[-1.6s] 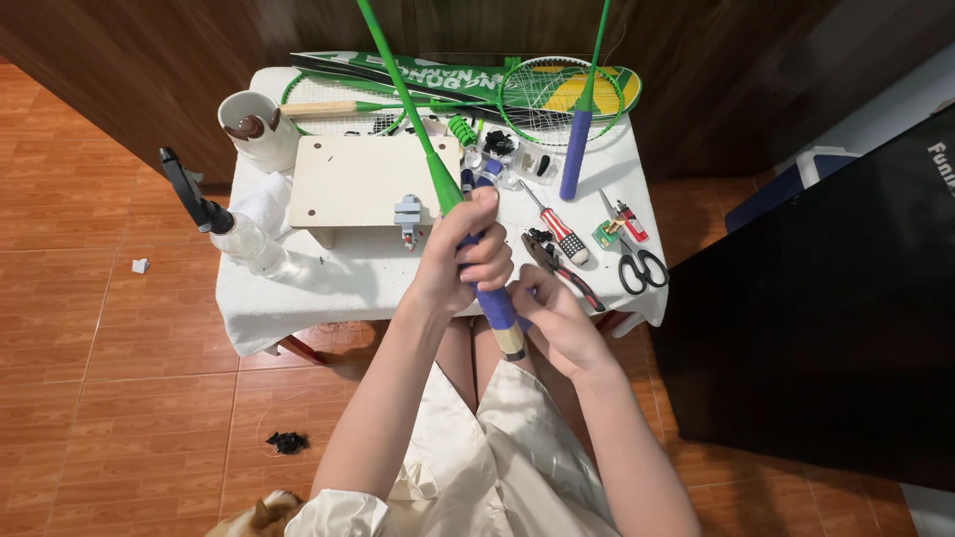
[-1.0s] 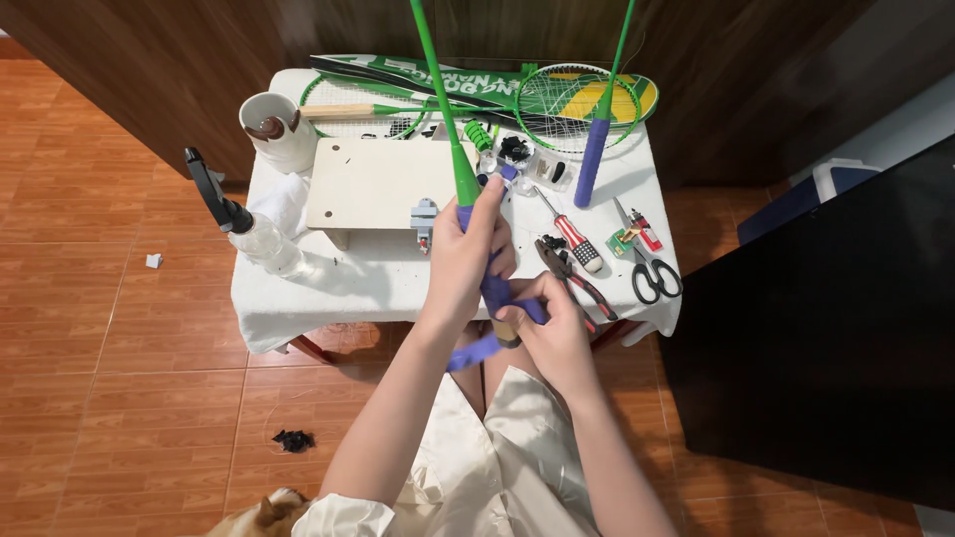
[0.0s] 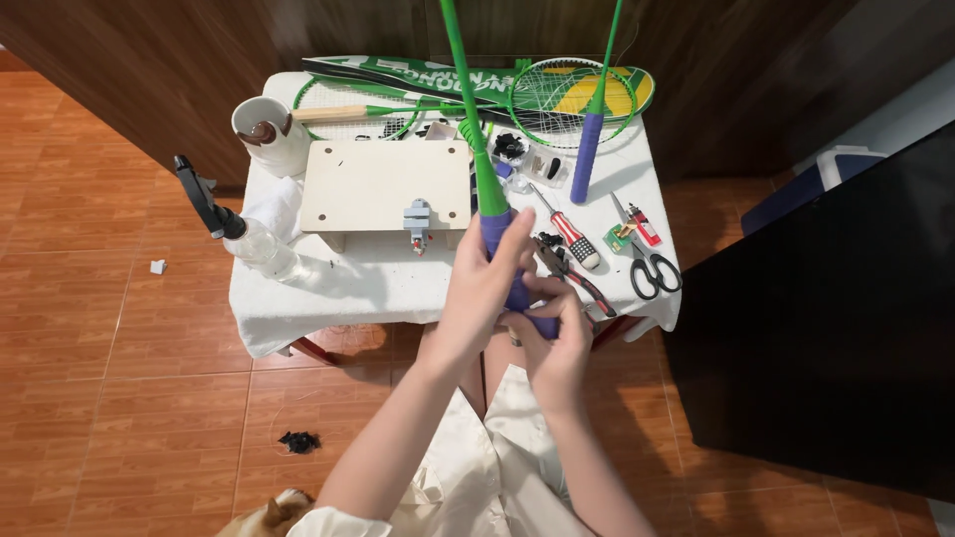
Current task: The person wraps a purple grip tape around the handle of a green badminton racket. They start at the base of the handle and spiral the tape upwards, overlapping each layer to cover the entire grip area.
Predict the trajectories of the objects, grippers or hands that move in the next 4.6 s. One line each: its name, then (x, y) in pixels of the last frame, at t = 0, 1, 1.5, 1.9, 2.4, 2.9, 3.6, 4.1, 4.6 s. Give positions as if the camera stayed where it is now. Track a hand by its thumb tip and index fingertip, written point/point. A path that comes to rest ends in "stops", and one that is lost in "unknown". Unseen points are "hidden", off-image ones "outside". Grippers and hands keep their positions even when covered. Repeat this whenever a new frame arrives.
green badminton racket: (494, 207) (481, 208) (488, 201) (493, 197) (487, 196) (497, 199) (485, 189) stops
purple grip tape: (537, 324) (508, 336) (531, 324) (525, 328) (512, 343) (535, 313) (507, 334) (513, 329) (521, 337)
left hand: (530, 218)/(524, 234) (500, 211)/(500, 251) (505, 194)/(510, 221) (510, 186)/(511, 228) (502, 188)/(504, 233) (524, 202)/(530, 209) (513, 180)/(505, 230) stops
right hand: (510, 312)/(536, 314) (529, 306)/(527, 323) (518, 309)/(530, 305) (536, 316)/(550, 318) (525, 311)/(529, 321) (514, 307)/(530, 305) (520, 317)/(518, 319) (523, 315)/(531, 325) (536, 306)/(533, 315)

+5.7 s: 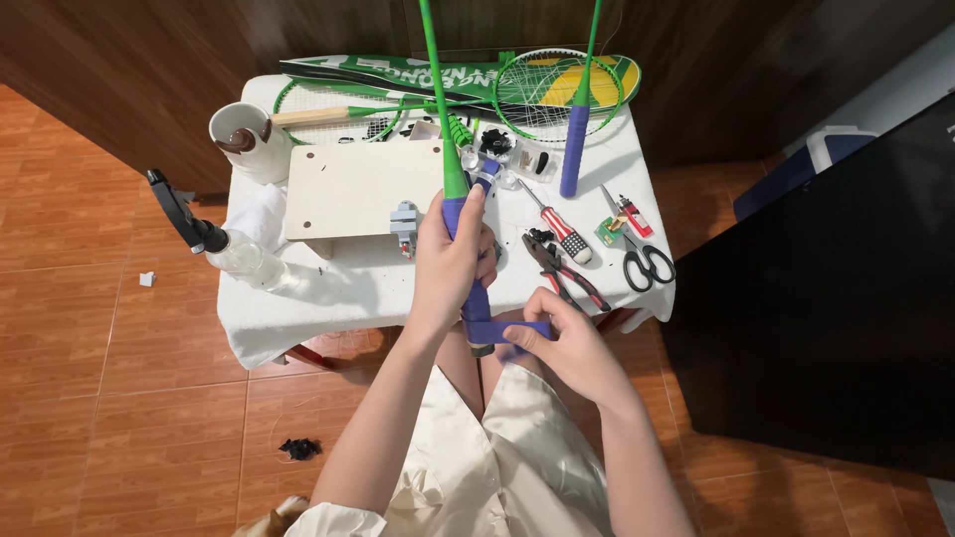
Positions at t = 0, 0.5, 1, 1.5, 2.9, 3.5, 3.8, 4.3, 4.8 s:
green badminton racket: (455, 191) (444, 193) (464, 202) (454, 183) (457, 169) (454, 174) (449, 179) (472, 168) (448, 161)
purple grip tape: (507, 331) (510, 335) (498, 363) (501, 344) (506, 326) (508, 336) (501, 347) (509, 324) (505, 329)
left hand: (479, 194)/(480, 208) (462, 188)/(468, 215) (466, 198)/(497, 216) (448, 184)/(482, 211) (455, 173)/(483, 201) (437, 175)/(478, 206) (427, 179)/(473, 215) (470, 181)/(493, 191) (436, 165)/(475, 188)
right hand: (505, 333)/(533, 333) (520, 306)/(533, 314) (517, 324)/(495, 312) (505, 340)/(517, 340) (504, 334)/(519, 326) (525, 310)/(534, 328) (503, 323)/(512, 326) (492, 322)/(512, 321) (527, 308)/(538, 321)

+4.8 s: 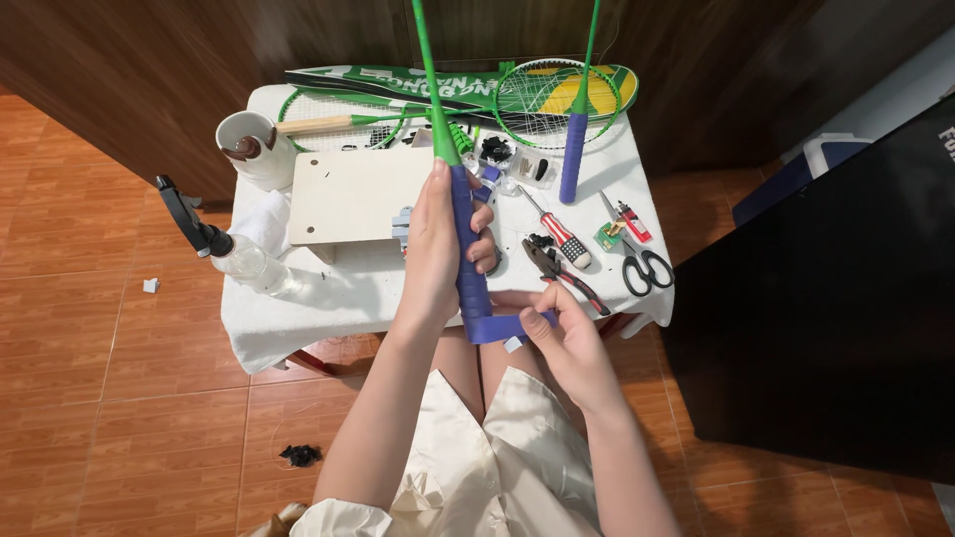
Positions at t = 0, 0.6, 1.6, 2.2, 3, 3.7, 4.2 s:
green badminton racket: (448, 161) (441, 159) (462, 177) (455, 162) (449, 153) (456, 154) (447, 161)
left hand: (436, 165)/(474, 188) (426, 162)/(469, 188) (435, 167)/(509, 163) (443, 164)/(488, 198) (425, 156)/(472, 194) (433, 156)/(476, 196) (427, 161)/(465, 206)
right hand: (526, 306)/(537, 319) (535, 303)/(563, 325) (512, 305)/(508, 317) (514, 319)/(524, 317) (528, 321)/(536, 333) (530, 328)/(543, 336) (510, 313)/(506, 327)

